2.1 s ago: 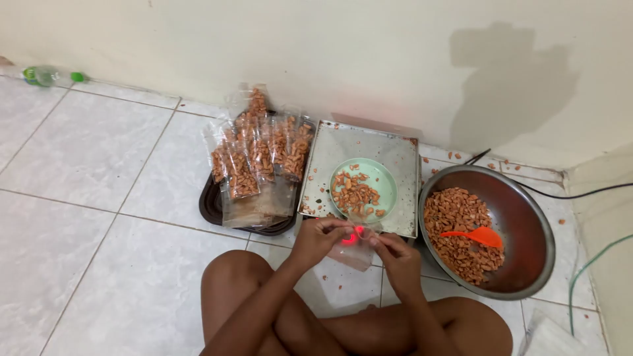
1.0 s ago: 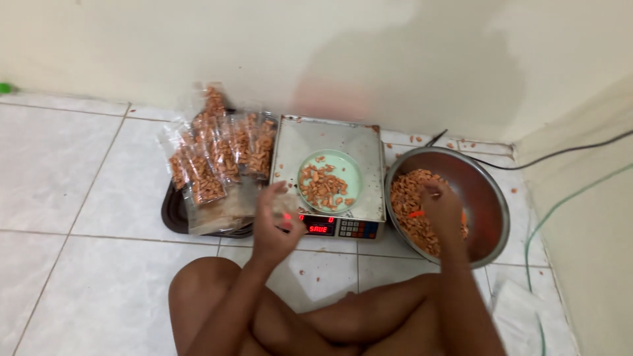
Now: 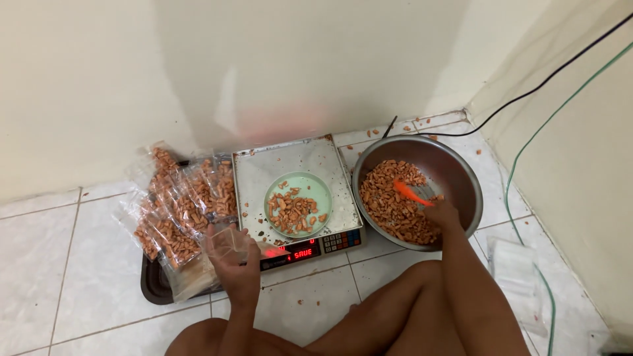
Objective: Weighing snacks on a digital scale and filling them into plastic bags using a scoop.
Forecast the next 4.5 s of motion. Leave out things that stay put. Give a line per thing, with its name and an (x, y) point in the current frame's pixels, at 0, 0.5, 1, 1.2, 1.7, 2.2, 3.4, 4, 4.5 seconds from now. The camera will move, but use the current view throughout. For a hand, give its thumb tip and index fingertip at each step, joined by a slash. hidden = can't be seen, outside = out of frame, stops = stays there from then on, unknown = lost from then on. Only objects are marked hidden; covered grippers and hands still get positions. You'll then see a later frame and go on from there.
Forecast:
orange plastic scoop: (411, 194) (396, 184) (385, 194) (384, 194) (406, 180) (335, 188) (424, 184) (397, 181) (400, 181)
clear plastic bag: (240, 247) (234, 245) (234, 247) (234, 247) (241, 245) (238, 249) (227, 260) (231, 258) (232, 255)
left hand: (255, 245)/(211, 225) (246, 242)/(204, 227) (250, 243)/(209, 228) (248, 244)/(207, 230) (256, 242)/(210, 225) (253, 243)/(210, 228) (212, 244)/(206, 239) (218, 244)/(213, 227) (223, 239)/(213, 228)
right hand: (430, 213)/(431, 214) (413, 194)/(411, 192) (395, 210)/(395, 209) (395, 210)/(392, 209) (417, 196)/(414, 200) (356, 199)/(356, 192) (435, 201)/(438, 196) (408, 198)/(407, 195) (416, 192)/(414, 196)

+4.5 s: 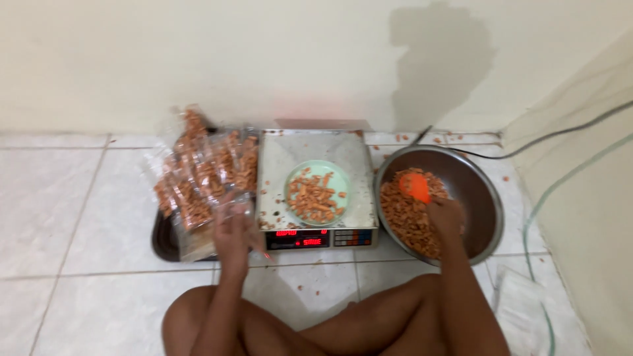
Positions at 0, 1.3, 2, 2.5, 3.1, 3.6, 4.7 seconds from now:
orange plastic scoop: (419, 189) (398, 197) (445, 206) (409, 202) (413, 185) (360, 180) (407, 195)
clear plastic bag: (245, 225) (254, 221) (249, 223) (253, 226) (254, 225) (253, 236) (253, 230)
left hand: (240, 209)/(232, 196) (253, 207)/(241, 194) (246, 211)/(236, 195) (252, 213)/(242, 198) (263, 205)/(244, 193) (257, 211)/(239, 201) (255, 208)/(239, 198)
right hand: (434, 202)/(431, 207) (408, 202)/(409, 207) (455, 221)/(457, 219) (421, 213)/(418, 211) (426, 204)/(430, 196) (377, 195)/(375, 187) (416, 209)/(422, 203)

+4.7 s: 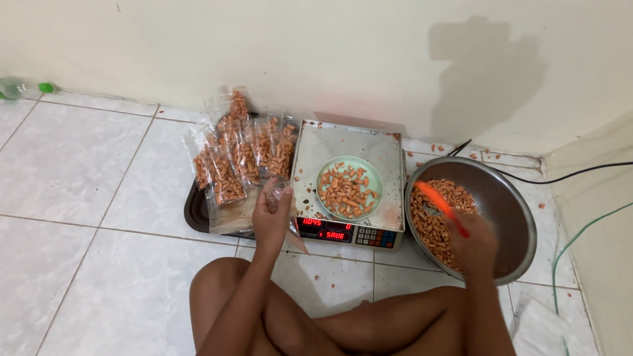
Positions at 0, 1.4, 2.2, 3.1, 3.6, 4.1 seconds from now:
orange plastic scoop: (438, 203) (373, 182) (308, 185) (318, 204) (308, 207) (312, 206)
clear plastic bag: (285, 211) (271, 212) (252, 199) (276, 228) stops
left hand: (291, 189)/(276, 179) (275, 186)/(261, 178) (249, 179)/(241, 178) (282, 192)/(284, 206) (277, 192)/(282, 208) (279, 194)/(283, 213)
right hand: (446, 217)/(453, 213) (374, 201)/(380, 215) (325, 196)/(323, 187) (333, 212)/(345, 218) (323, 216)/(328, 225) (329, 218)/(327, 223)

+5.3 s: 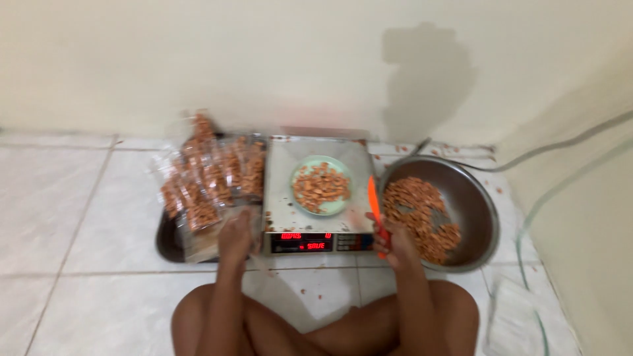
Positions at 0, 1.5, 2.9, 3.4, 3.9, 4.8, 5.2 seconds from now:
orange plastic scoop: (375, 206) (341, 186) (333, 198) (333, 195) (333, 194) (352, 189) (329, 194)
clear plastic bag: (250, 237) (259, 224) (276, 232) (277, 232) (275, 232) (279, 232) (257, 222)
left hand: (254, 218)/(255, 227) (299, 221)/(265, 192) (304, 233)/(279, 207) (305, 233)/(278, 206) (305, 233)/(277, 206) (304, 232)/(277, 206) (290, 224)/(258, 201)
right hand: (382, 215)/(373, 221) (353, 197)/(357, 187) (350, 204)/(350, 201) (353, 204)/(351, 195) (351, 206)/(350, 198) (366, 203)/(368, 191) (339, 202)/(333, 199)

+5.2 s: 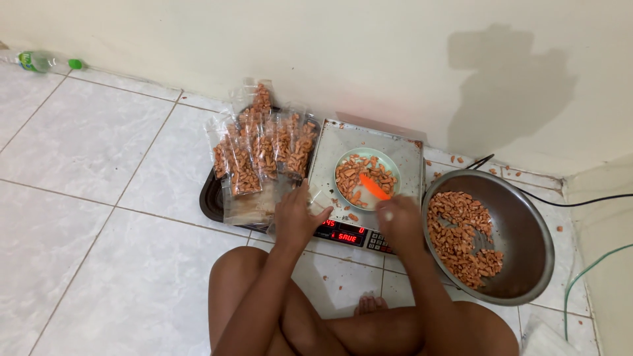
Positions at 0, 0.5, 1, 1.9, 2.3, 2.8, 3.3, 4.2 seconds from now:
orange plastic scoop: (377, 190) (365, 193) (384, 192) (401, 170) (394, 178) (380, 182) (366, 180) (430, 212)
clear plastic bag: (302, 201) (295, 198) (292, 190) (326, 217) (334, 220) (324, 210) (319, 201) (374, 239)
left hand: (332, 210)/(307, 181) (324, 202)/(294, 177) (324, 197)/(294, 173) (345, 230)/(331, 196) (356, 235)/(347, 201) (349, 214)/(330, 183) (347, 206)/(320, 174) (344, 201)/(394, 187)
right hand: (387, 199)/(380, 195) (363, 202)/(366, 189) (341, 195)/(342, 193) (414, 185)/(412, 177) (406, 192)/(404, 188) (402, 198)/(398, 190) (386, 201)/(387, 187) (409, 242)/(401, 231)

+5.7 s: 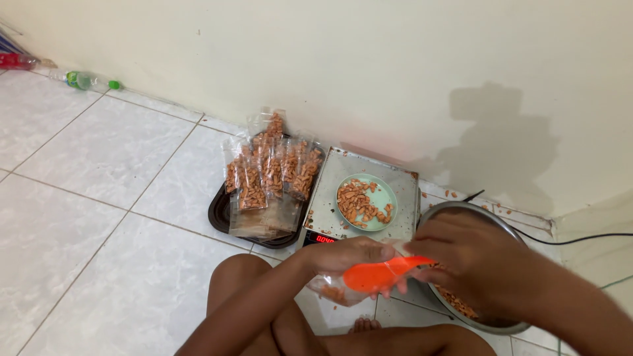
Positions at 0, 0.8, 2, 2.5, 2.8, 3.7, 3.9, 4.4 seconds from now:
orange plastic scoop: (384, 272) (409, 254) (393, 204) (404, 203) (403, 201) (381, 179) (373, 177) (388, 191)
clear plastic bag: (356, 272) (377, 256) (338, 293) (323, 309) (348, 283) (302, 185) (305, 188) (316, 195)
left hand: (387, 252)/(405, 275) (380, 287)/(403, 260) (337, 266)/(330, 241) (345, 303)/(336, 272) (361, 280)/(341, 251) (322, 189)/(309, 159) (324, 202)/(314, 168) (340, 202)/(328, 173)
right hand: (424, 279)/(410, 252) (479, 301)/(443, 253) (411, 228)/(413, 220) (422, 234)/(421, 224) (419, 231)/(418, 221) (392, 198)/(390, 190) (390, 196)/(386, 187) (407, 210)/(407, 203)

